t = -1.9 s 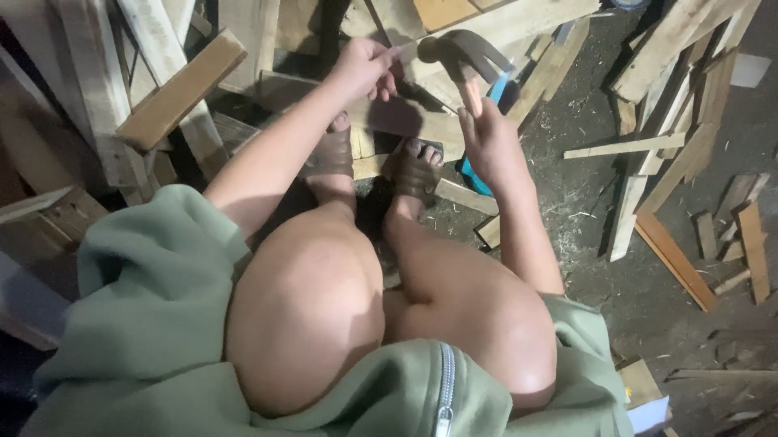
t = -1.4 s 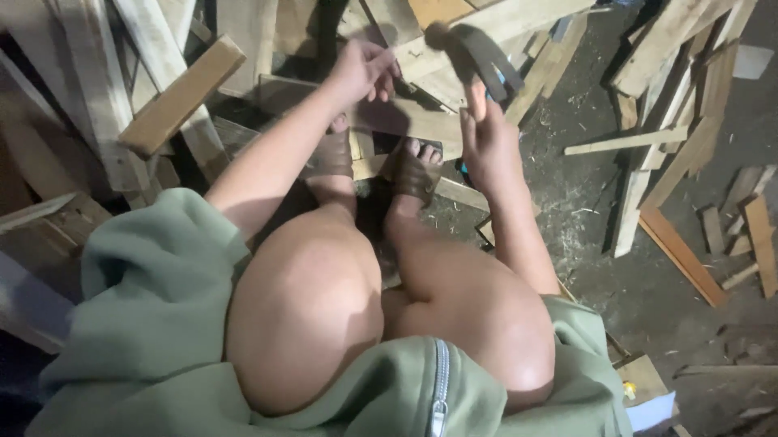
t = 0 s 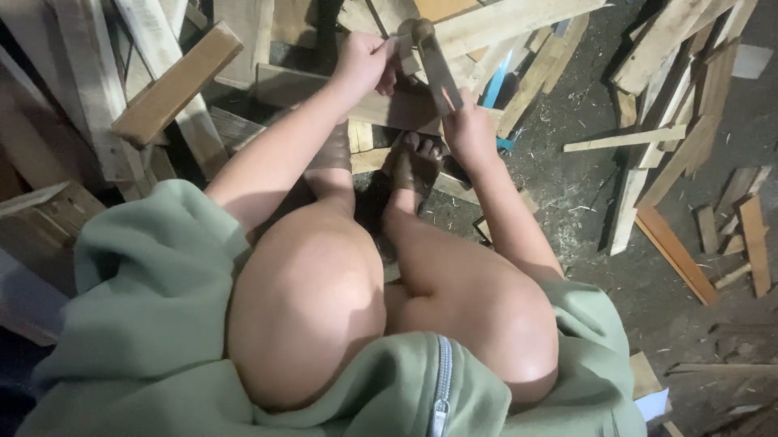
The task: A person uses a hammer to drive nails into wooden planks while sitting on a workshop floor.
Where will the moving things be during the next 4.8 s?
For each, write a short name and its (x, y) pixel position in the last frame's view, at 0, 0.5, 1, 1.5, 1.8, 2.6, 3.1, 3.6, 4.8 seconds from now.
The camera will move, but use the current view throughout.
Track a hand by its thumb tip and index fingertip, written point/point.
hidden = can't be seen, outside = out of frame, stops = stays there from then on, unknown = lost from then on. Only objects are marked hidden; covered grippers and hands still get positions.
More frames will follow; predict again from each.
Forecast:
claw hammer with wooden handle: (440, 75) (459, 68) (484, 62) (504, 65) (467, 81) (574, 43) (549, 21) (520, 12) (467, 50)
wooden frame of nailed planks: (452, 34) (462, 28) (441, 40) (447, 43) (463, 34) (447, 44) (443, 46) (441, 44) (433, 56)
left hand: (395, 41)/(391, 70) (397, 42)/(395, 69) (399, 43)/(397, 70) (401, 47)/(401, 67) (400, 51)/(402, 63) (397, 47)/(369, 70) (401, 48)/outside (394, 50)/outside (404, 37)/outside
right hand: (441, 99)/(451, 100) (453, 100)/(462, 87) (480, 108)/(482, 107) (491, 110)/(499, 81) (466, 122)/(472, 127) (513, 69)/(523, 78) (492, 51)/(509, 46) (489, 41)/(503, 40) (465, 94)/(461, 94)

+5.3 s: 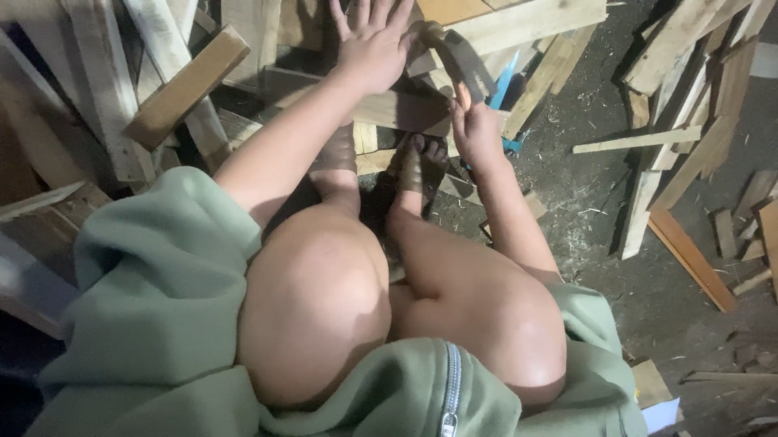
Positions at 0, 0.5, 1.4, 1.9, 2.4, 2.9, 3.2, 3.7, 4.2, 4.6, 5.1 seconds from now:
claw hammer with wooden handle: (461, 70) (454, 73) (503, 61) (495, 68) (481, 72) (474, 86) (516, 74) (479, 60) (503, 65) (508, 76) (508, 70)
wooden frame of nailed planks: (469, 36) (467, 37) (450, 47) (446, 48) (446, 50) (470, 38) (456, 48) (439, 53) (450, 48) (454, 46) (457, 45)
left hand: (413, 32)/outside (407, 32)/outside (413, 36)/outside (409, 28)/outside (414, 29)/outside (404, 37)/outside (415, 37)/outside (405, 38)/outside (411, 40)/outside (414, 39)/outside (432, 57)/(440, 46)
right hand: (456, 103)/(455, 103) (451, 109)/(453, 81) (489, 102)/(487, 102) (488, 113)/(487, 105) (477, 120)/(478, 102) (470, 129)/(473, 114) (500, 124)/(506, 109) (473, 113)/(479, 120) (487, 115)/(488, 111) (491, 118)/(484, 130) (490, 110)/(484, 121)

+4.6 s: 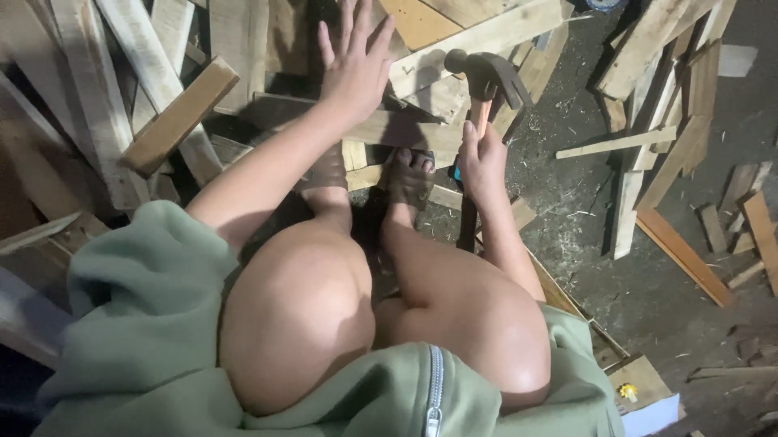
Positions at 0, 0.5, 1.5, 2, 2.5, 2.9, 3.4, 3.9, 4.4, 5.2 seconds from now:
claw hammer with wooden handle: (483, 87) (482, 82) (469, 70) (469, 73) (471, 72) (469, 75) (470, 76) (472, 77) (442, 95) (465, 94)
wooden frame of nailed planks: (430, 63) (433, 62) (428, 65) (434, 60) (435, 61) (427, 68) (428, 70) (425, 67) (447, 52) (421, 66)
left hand: (392, 58)/(391, 17) (409, 74)/(417, 64) (408, 69)/(408, 63) (399, 79)/(391, 75) (404, 78)/(396, 75) (400, 88)/(401, 49) (395, 91)/(399, 57) (396, 89)/(400, 59) (398, 88)/(400, 62) (387, 82)/(403, 69)
right hand: (470, 128)/(465, 139) (468, 121)/(464, 131) (457, 109)/(458, 122) (458, 113)/(458, 119) (459, 112)/(459, 119) (457, 114)/(458, 121) (458, 115)/(458, 124) (459, 115)/(460, 122) (439, 134)/(443, 126) (456, 138)/(459, 130)

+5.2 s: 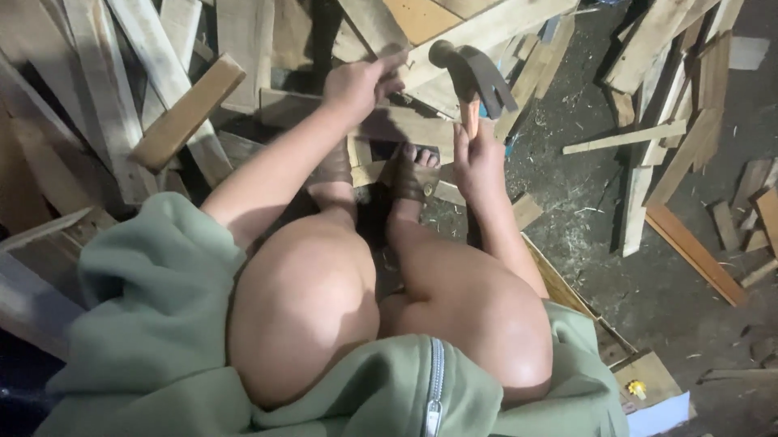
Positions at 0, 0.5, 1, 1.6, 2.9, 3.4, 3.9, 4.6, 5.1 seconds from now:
claw hammer with wooden handle: (469, 87) (460, 81) (463, 74) (463, 68) (463, 68) (461, 65) (479, 93) (470, 94) (475, 76)
left hand: (391, 77)/(407, 64) (398, 71)/(413, 53) (407, 69)/(409, 64) (410, 72)/(413, 62) (415, 79)/(408, 70) (406, 86)/(409, 58) (396, 83)/(411, 48) (408, 88)/(415, 45) (407, 85)/(413, 53)
right hand: (460, 132)/(463, 124) (453, 120)/(454, 128) (454, 116)/(456, 123) (454, 109)/(456, 117) (454, 111)/(457, 115) (452, 109)/(455, 110) (464, 132)/(464, 133) (461, 131)/(462, 115) (463, 115)/(462, 118)

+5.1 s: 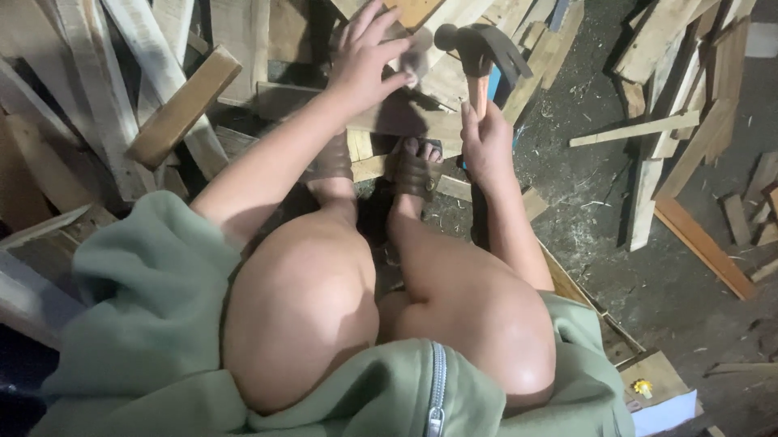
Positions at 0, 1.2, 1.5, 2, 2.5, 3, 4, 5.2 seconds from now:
claw hammer with wooden handle: (479, 66) (476, 74) (482, 76) (491, 82) (493, 82) (509, 76) (514, 61) (519, 76)
wooden frame of nailed planks: (421, 46) hidden hidden (364, 65) (359, 80) (361, 81) (380, 102) (367, 57)
right hand: (466, 108)/(466, 110) (462, 109)/(464, 124) (473, 114)/(474, 120) (483, 122)/(484, 120) (486, 123)/(488, 124) (498, 116)/(498, 119) (501, 103)/(499, 104) (503, 115)/(498, 116)

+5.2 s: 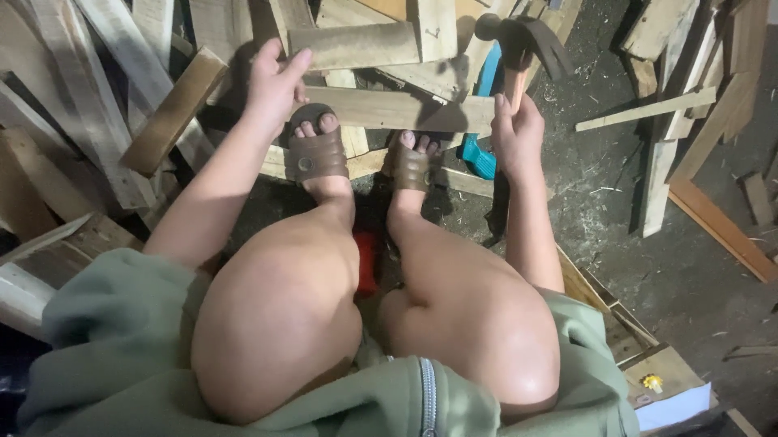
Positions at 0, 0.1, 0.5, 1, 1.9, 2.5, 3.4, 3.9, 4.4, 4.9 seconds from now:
claw hammer with wooden handle: (518, 58) (517, 61) (508, 57) (520, 50) (497, 20) (509, 24) (517, 40) (542, 32) (498, 58) (495, 57)
wooden frame of nailed planks: (359, 46) (358, 45) (359, 42) (367, 19) (363, 20) (367, 26) (375, 33) (375, 30) (375, 26) (357, 25)
left hand: (305, 56)/(289, 41) (307, 56)/(299, 46) (304, 58)/(288, 38) (308, 30)/(292, 14) (312, 34)/(292, 14) (316, 39)/(297, 21) (323, 42)/(308, 29) (327, 42)/(310, 32) (327, 38)/(290, 15) (433, 38)/outside
right hand: (501, 101)/(497, 102) (500, 103)/(496, 107) (491, 102)/(490, 109) (501, 98)/(497, 102) (486, 81)/(489, 79) (493, 79)/(500, 79) (495, 91)/(501, 83) (519, 95)/(526, 73) (488, 105)/(490, 110) (484, 101)/(489, 102)

